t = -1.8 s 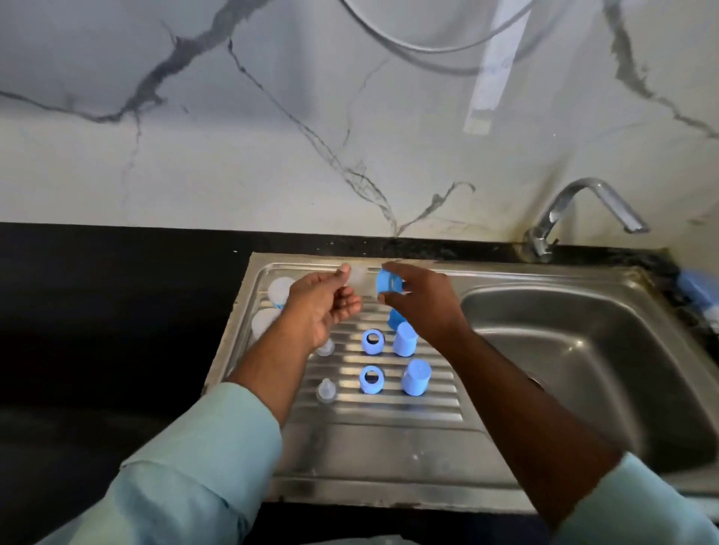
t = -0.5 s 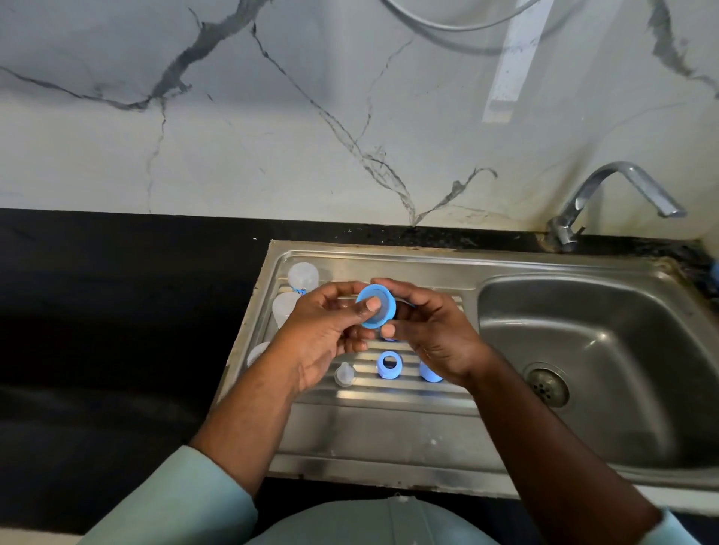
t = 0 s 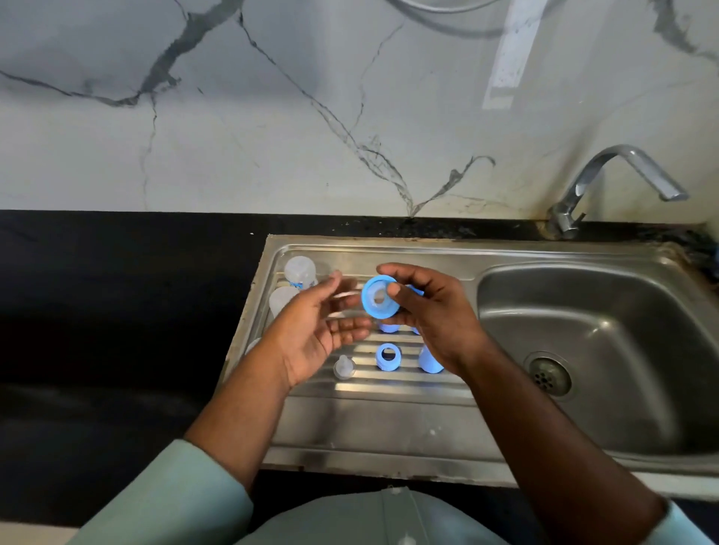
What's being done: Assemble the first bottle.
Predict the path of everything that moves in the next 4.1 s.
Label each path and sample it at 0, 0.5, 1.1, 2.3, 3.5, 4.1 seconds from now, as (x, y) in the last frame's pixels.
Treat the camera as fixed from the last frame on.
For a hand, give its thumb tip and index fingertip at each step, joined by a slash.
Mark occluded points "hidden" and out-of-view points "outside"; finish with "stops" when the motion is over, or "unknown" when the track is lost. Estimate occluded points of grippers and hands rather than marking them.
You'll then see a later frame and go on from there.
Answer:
sky blue screw ring: (381, 297) (352, 317) (348, 309) (352, 307) (342, 286) (391, 237)
clear silicone nipple: (381, 297) (352, 316) (348, 308) (352, 307) (343, 284) (408, 232)
left hand: (355, 279)/(368, 283) (364, 310)/(373, 308) (352, 292)/(374, 298) (360, 310)/(368, 300) (314, 262)/(305, 244) (334, 237)/(333, 221)
right hand: (387, 284)/(378, 269) (352, 310)/(341, 293) (343, 299)/(340, 285) (343, 312)/(352, 294) (346, 267)/(345, 271) (380, 240)/(405, 223)

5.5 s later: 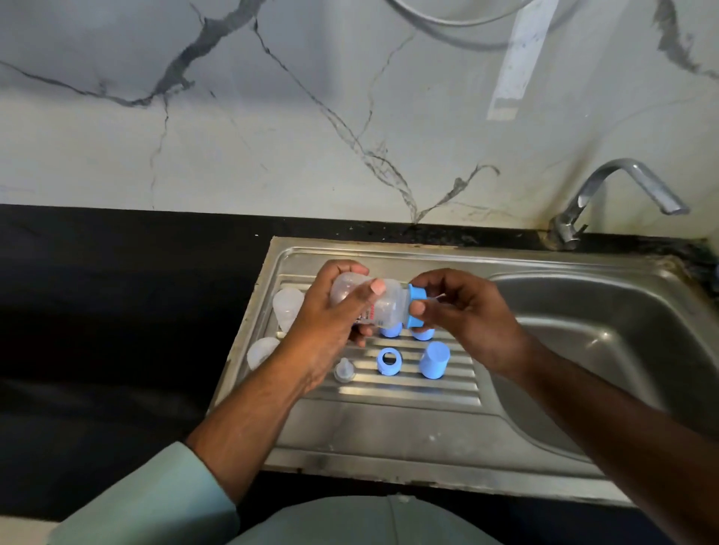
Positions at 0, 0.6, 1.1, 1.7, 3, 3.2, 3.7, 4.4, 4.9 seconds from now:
small clear printed baby bottle: (368, 300) (367, 305) (372, 289) (378, 288) (360, 273) (360, 273) (343, 264) (324, 272) (201, 265)
sky blue screw ring: (416, 306) (405, 302) (417, 289) (394, 277) (370, 258) (372, 258) (365, 250) (341, 262) (196, 252)
clear silicone nipple: (434, 301) (429, 300) (435, 288) (413, 279) (380, 245) (383, 242) hidden hidden hidden
dark blue domed cap: hidden hidden hidden hidden (406, 211) (387, 227) (384, 235) (353, 241) (195, 237)
left hand: (382, 279)/(370, 275) (379, 272)/(376, 302) (392, 308)/(368, 268) (396, 309)/(378, 274) (380, 285)/(364, 260) (380, 288)/(361, 255) (366, 292)/(357, 252) (361, 290)/(342, 249) (224, 289)/(190, 252)
right hand: (412, 307)/(411, 288) (402, 317)/(403, 287) (410, 297)/(404, 291) (392, 288)/(396, 257) (410, 233)/(395, 201) (389, 247)/(367, 219) (384, 252)/(361, 214) (324, 236)/(334, 234) (195, 253)/(186, 222)

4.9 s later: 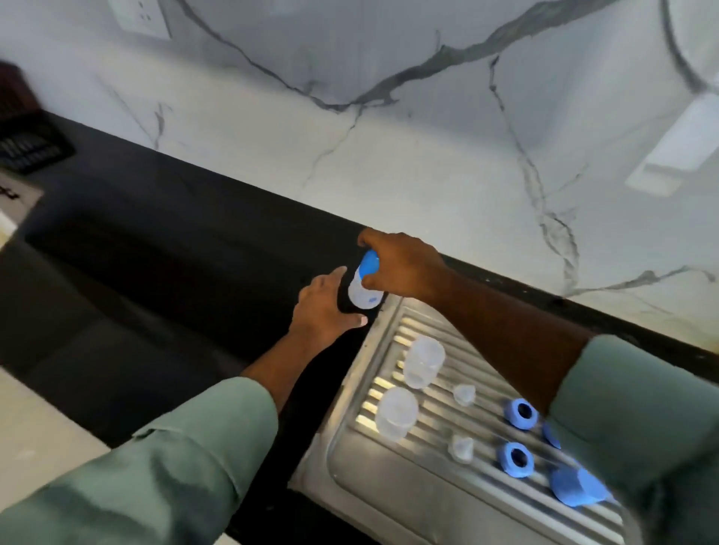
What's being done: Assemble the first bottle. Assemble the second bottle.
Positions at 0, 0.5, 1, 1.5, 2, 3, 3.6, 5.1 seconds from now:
sky blue screw ring: (364, 278) (348, 272) (353, 273) stops
dark blue domed cap: (370, 264) (352, 259) (359, 261) stops
periwinkle screw ring: (520, 414) (520, 414) (520, 414) (520, 414) (556, 367) (568, 367) (562, 378) (566, 387)
clear silicone nipple: (464, 394) (464, 394) (464, 394) (524, 353) (616, 291) (542, 365) (593, 385) (570, 389)
left hand: (369, 318)/(343, 267) (342, 307)/(330, 269) (394, 290)/(388, 240) (479, 398)/(478, 374) (605, 314)/(604, 294) (569, 394)/(555, 365) (566, 398)/(549, 318) (571, 394)/(589, 396)
right hand: (364, 279)/(362, 243) (348, 275)/(348, 251) (413, 276)/(425, 249) (527, 413)/(515, 380) (569, 370)/(556, 353) (566, 391)/(570, 348) (564, 407)/(571, 364) (572, 389)/(585, 382)

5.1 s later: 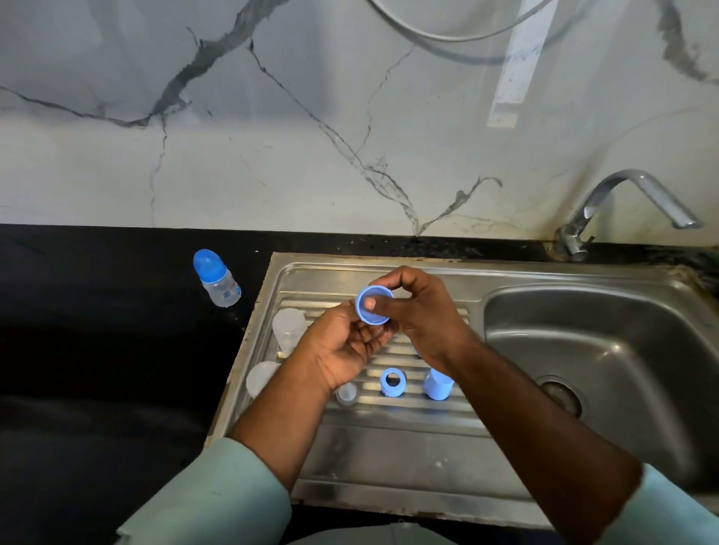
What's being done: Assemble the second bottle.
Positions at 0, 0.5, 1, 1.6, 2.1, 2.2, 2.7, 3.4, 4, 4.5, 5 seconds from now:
clear baby bottle: (290, 330) (290, 330) (290, 330) (292, 337) (318, 300) (340, 301) (329, 297) (345, 306) (360, 318) (355, 306) (352, 302)
periwinkle screw ring: (375, 305) (363, 328) (363, 308) (366, 292) (397, 285) (399, 281) (368, 294) (368, 297) (370, 299) (365, 291) (362, 286)
clear silicone nipple: (375, 305) (363, 328) (363, 307) (372, 286) (405, 277) (410, 272) (393, 292) (387, 287) (384, 284) (375, 279) (372, 278)
periwinkle flat-topped cap: (426, 344) (426, 344) (426, 344) (426, 344) (426, 344) (426, 344) (426, 344) (426, 344) (426, 344) (415, 304) (397, 262)
left hand: (380, 308)/(390, 304) (365, 332)/(377, 324) (361, 318)/(378, 305) (311, 335)/(302, 289) (326, 299)/(321, 279) (339, 279)/(333, 270) (317, 268)/(322, 300) (345, 341)/(353, 266) (387, 324)/(351, 304) (387, 310)/(356, 287) (378, 310)/(360, 285)
right hand: (364, 302)/(370, 294) (354, 321)/(359, 315) (358, 303)/(360, 297) (363, 307)/(361, 264) (376, 293)/(392, 257) (378, 289)/(398, 262) (360, 318)/(367, 279) (345, 277)/(360, 284) (411, 252)/(409, 288) (419, 308)/(413, 290) (399, 275)/(388, 249)

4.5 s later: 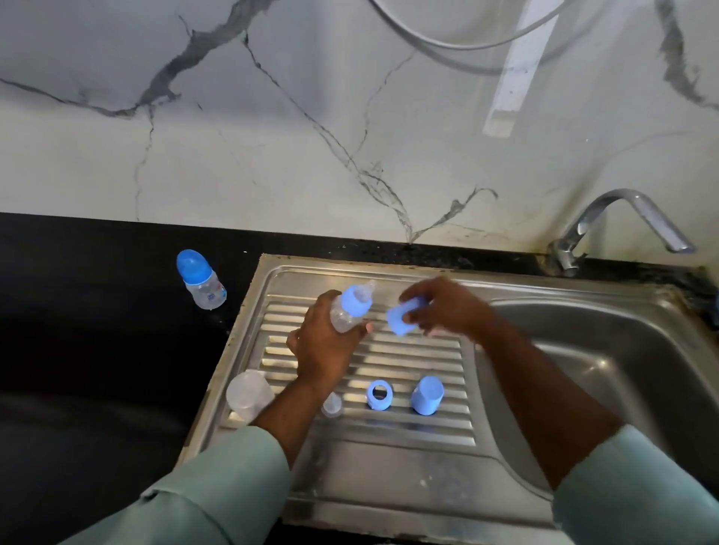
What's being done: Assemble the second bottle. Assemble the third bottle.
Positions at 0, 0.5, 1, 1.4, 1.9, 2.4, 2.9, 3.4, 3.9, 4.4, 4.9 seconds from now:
clear baby bottle: (344, 316) (341, 311) (333, 304) (192, 309) (168, 328) (175, 332) stops
periwinkle screw ring: (355, 301) (352, 296) (343, 291) (183, 295) (158, 315) stops
periwinkle flat-topped cap: (406, 316) (388, 274) (350, 276) (174, 275) (151, 298) stops
periwinkle screw ring: (380, 394) (380, 394) (380, 394) (380, 394) (380, 394) (380, 394) (380, 394) (375, 385) (409, 318) (390, 326) (369, 348)
clear silicone nipple: (331, 405) (331, 405) (331, 405) (331, 405) (331, 405) (331, 405) (338, 386) (346, 367) (375, 351) (358, 347) (351, 347)
left hand: (377, 322)/(346, 297) (367, 321)/(349, 295) (364, 318)/(334, 280) (224, 309)/(209, 297) (182, 335)/(171, 313) (161, 354)/(98, 316) (331, 396)/(331, 370) (344, 369)/(348, 360) (383, 323)/(379, 350) (370, 369)/(367, 350) (359, 366)/(346, 316)
right hand: (409, 320)/(404, 301) (390, 288)/(380, 260) (350, 290)/(327, 263) (173, 301)/(150, 261) (136, 313)/(137, 278) (173, 320)/(170, 267) (345, 360)/(336, 337) (383, 386)/(367, 374) (401, 332)/(397, 299) (386, 344)/(383, 309) (368, 368)/(359, 332)

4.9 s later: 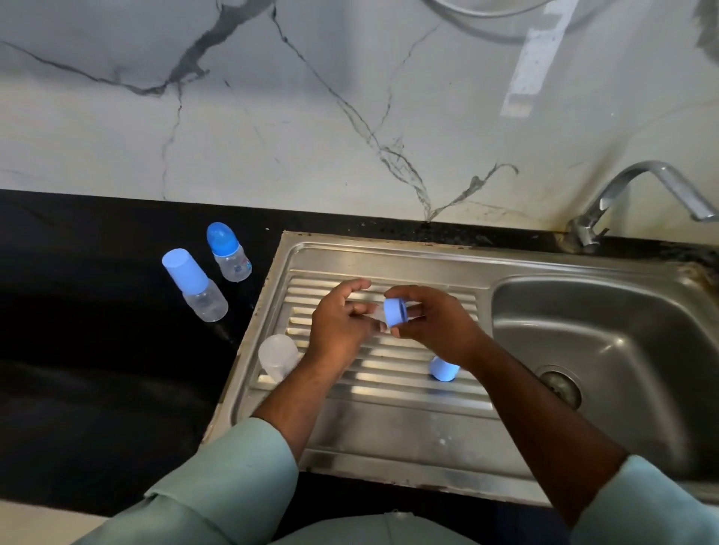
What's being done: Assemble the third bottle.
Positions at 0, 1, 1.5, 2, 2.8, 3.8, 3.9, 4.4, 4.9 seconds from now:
periwinkle screw ring: (394, 312) (375, 303) (375, 301) (367, 325) (362, 340) (371, 299) (371, 300) (365, 305) (362, 301)
clear silicone nipple: (376, 312) (371, 303) (375, 302) (367, 325) (362, 340) (371, 299) (371, 301) (365, 304) (361, 283)
left hand: (384, 331)/(371, 284) (379, 301)/(377, 293) (374, 302)/(387, 314) (373, 325)/(381, 322) (350, 330)/(375, 328) (378, 305)/(376, 300) (375, 306)/(377, 300) (368, 286)/(380, 290) (368, 261)/(375, 270)
right hand: (393, 332)/(385, 297) (367, 328)/(376, 293) (373, 315)/(372, 285) (363, 318)/(363, 310) (354, 338)/(346, 323) (369, 290)/(359, 281) (367, 291)/(361, 283) (365, 300)/(353, 286) (360, 297)/(369, 273)

